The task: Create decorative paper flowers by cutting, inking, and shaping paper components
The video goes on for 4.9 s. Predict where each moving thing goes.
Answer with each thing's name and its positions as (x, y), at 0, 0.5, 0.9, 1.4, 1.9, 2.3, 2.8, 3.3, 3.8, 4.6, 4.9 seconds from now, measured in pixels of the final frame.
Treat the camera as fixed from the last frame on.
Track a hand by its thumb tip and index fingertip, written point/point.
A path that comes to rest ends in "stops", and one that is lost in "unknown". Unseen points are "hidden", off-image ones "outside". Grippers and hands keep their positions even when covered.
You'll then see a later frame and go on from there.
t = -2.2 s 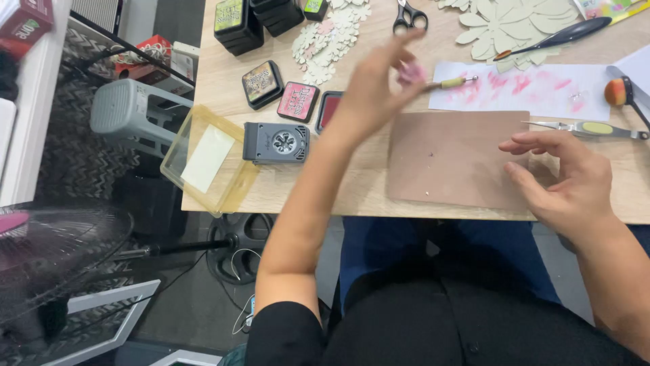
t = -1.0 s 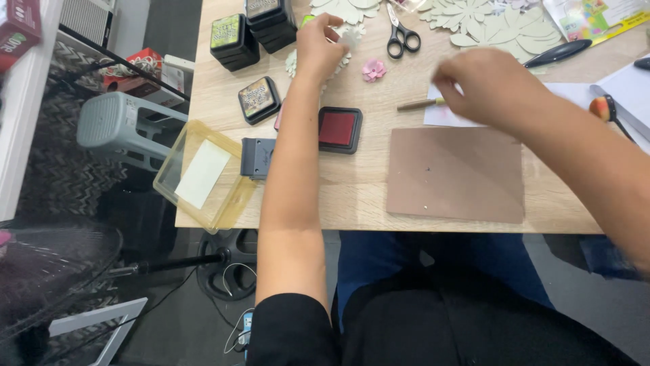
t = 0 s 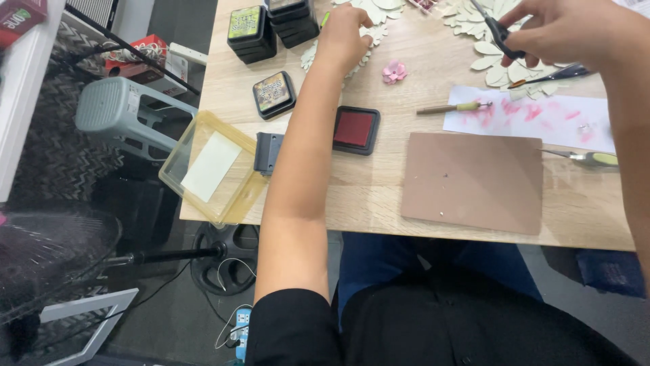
black-handled scissors: (495, 28) (524, 42) (489, 67) (501, 45) (465, 90) (460, 90) (462, 88) (463, 89) (463, 87) (459, 87) (484, 80)
small pale green paper flower: (371, 34) (375, 34) (379, 28) (418, 44) (422, 50) (411, 48) (413, 49) (414, 49) (413, 49) (411, 49) (406, 51)
left hand: (369, 40)/(370, 26) (370, 46)/(371, 33) (369, 37)/(377, 22) (414, 49)/(413, 33) (419, 59)/(413, 45) (407, 57)/(403, 46) (410, 58)/(405, 48) (409, 58)/(406, 48) (399, 54)/(402, 45) (407, 56)/(402, 46) (399, 53)/(399, 45)
right hand: (514, 41)/(499, 35) (508, 55)/(518, 38) (498, 89)/(481, 81) (511, 72)/(503, 51) (466, 116)/(459, 102) (467, 121)/(458, 97) (470, 121)/(461, 94) (470, 122)/(464, 96) (472, 119)/(466, 94) (468, 120)/(463, 93) (498, 104)/(487, 93)

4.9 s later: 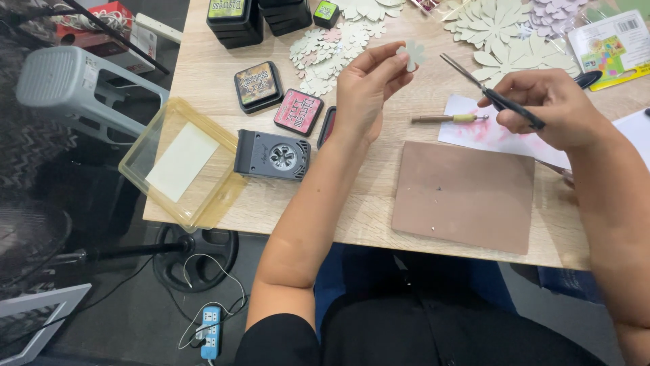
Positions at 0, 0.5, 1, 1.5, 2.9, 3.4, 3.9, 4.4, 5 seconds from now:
black-handled scissors: (491, 95) (474, 101) (471, 103) (470, 102) (457, 99) (455, 98) (455, 99) (489, 103) (469, 103)
small pale green paper flower: (411, 55) (429, 65) (440, 73) (438, 73) (438, 60) (437, 60) (437, 60) (421, 65) (440, 75)
left hand: (404, 56)/(404, 47) (423, 67)/(416, 49) (433, 76)/(410, 68) (432, 76)/(411, 67) (429, 68)/(412, 65) (426, 68)/(410, 64) (425, 68)/(409, 66) (413, 61)/(414, 50) (438, 77)/(424, 59)
right hand: (500, 120)/(487, 107) (481, 128)/(469, 116) (479, 129)/(467, 117) (475, 130)/(468, 115) (457, 122)/(447, 117) (456, 123)/(447, 117) (455, 124)/(447, 117) (505, 124)/(481, 123) (472, 129)/(464, 120)

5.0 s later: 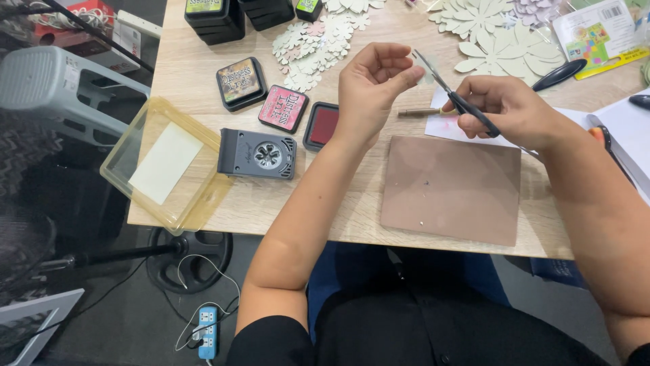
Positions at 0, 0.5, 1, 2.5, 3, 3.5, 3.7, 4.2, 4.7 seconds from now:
left hand: (422, 71)/(408, 53) (424, 73)/(410, 58) (419, 71)/(405, 57) (419, 67)/(415, 61) (417, 66)/(403, 69) (409, 61)/(406, 47) (415, 63)/(408, 59) (418, 66)/(412, 59) (421, 67)/(416, 61)
right hand: (459, 123)/(451, 114) (458, 123)/(450, 113) (452, 123)/(446, 112) (455, 121)/(444, 114) (456, 121)/(444, 113) (471, 118)/(457, 114) (460, 120)/(448, 113) (452, 123)/(442, 112) (454, 121)/(444, 112)

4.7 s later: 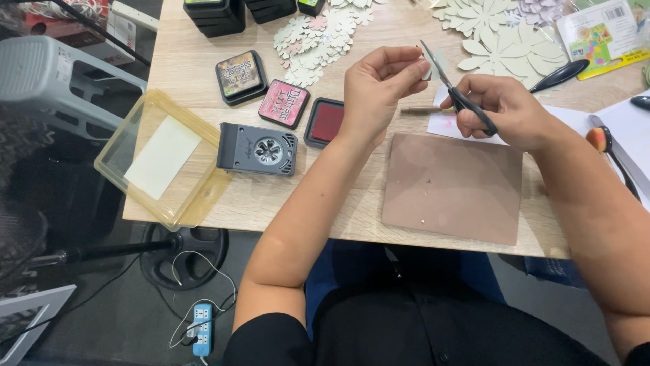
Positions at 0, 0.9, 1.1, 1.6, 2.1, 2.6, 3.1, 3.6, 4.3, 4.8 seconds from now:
black-handled scissors: (455, 93) (454, 91) (454, 92) (455, 94) (454, 94) (484, 97) (499, 68) (487, 70) (526, 52) (475, 98)
small pale green paper flower: (431, 65) (426, 63) (427, 66) (429, 66) (430, 64) (418, 59) (449, 80) (453, 81) (446, 81) (435, 61)
left hand: (427, 63)/(421, 56) (423, 62)/(415, 53) (425, 65)/(417, 53) (426, 68)/(414, 53) (423, 66)/(399, 60) (413, 59)/(391, 55) (442, 74)/(421, 67) (452, 85)/(428, 79) (443, 84)/(437, 69) (428, 63)/(419, 37)
right hand: (458, 119)/(447, 110) (463, 114)/(444, 111) (459, 115)/(444, 111) (459, 119)/(448, 112) (459, 118)/(447, 111) (489, 119)/(468, 112) (451, 86)/(483, 64) (458, 86)/(483, 66) (492, 74)/(499, 51) (466, 132)/(452, 115)

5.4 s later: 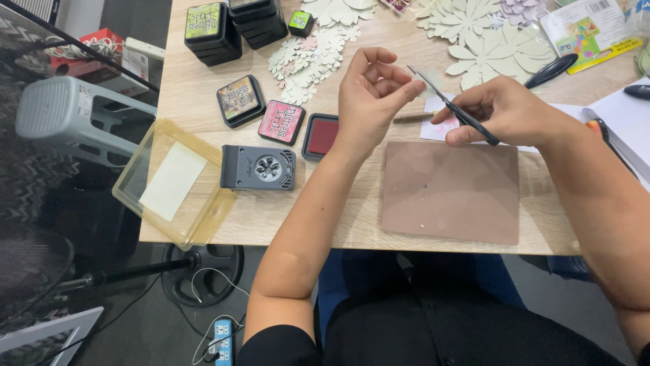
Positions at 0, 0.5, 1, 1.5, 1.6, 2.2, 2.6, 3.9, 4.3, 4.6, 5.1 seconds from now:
left hand: (421, 83)/(394, 63) (418, 81)/(393, 64) (415, 78)/(398, 66) (416, 82)/(397, 68) (416, 82)/(396, 69) (415, 82)/(387, 74) (413, 81)/(386, 77) (408, 76)/(393, 67) (412, 78)/(392, 75) (411, 77)/(393, 81) (410, 72)/(393, 68)

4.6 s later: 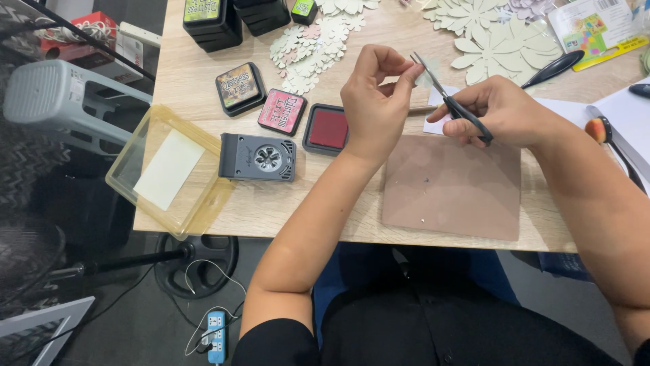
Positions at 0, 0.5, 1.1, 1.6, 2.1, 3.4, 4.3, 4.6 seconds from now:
black-handled scissors: (450, 102) (451, 98) (452, 99) (453, 99) (451, 100) (597, 82) stops
small pale green paper flower: (426, 71) (428, 69) (428, 70) (429, 70) (429, 70) (391, 49) (429, 92) (431, 102)
ball stylus with green grip: (422, 109) (422, 109) (422, 109) (422, 109) (422, 109) (440, 76) (447, 54) (447, 54)
left hand: (418, 66)/(400, 69) (417, 61)/(400, 57) (421, 68)/(405, 56) (424, 70)/(404, 62) (422, 70)/(400, 65) (387, 53)/(383, 38) (422, 94)/(426, 89) (422, 97)/(426, 93)
right hand: (443, 130)/(432, 121) (442, 126)/(433, 118) (445, 124)/(433, 120) (448, 127)/(437, 122) (445, 128)/(435, 123) (452, 81)/(447, 83) unknown

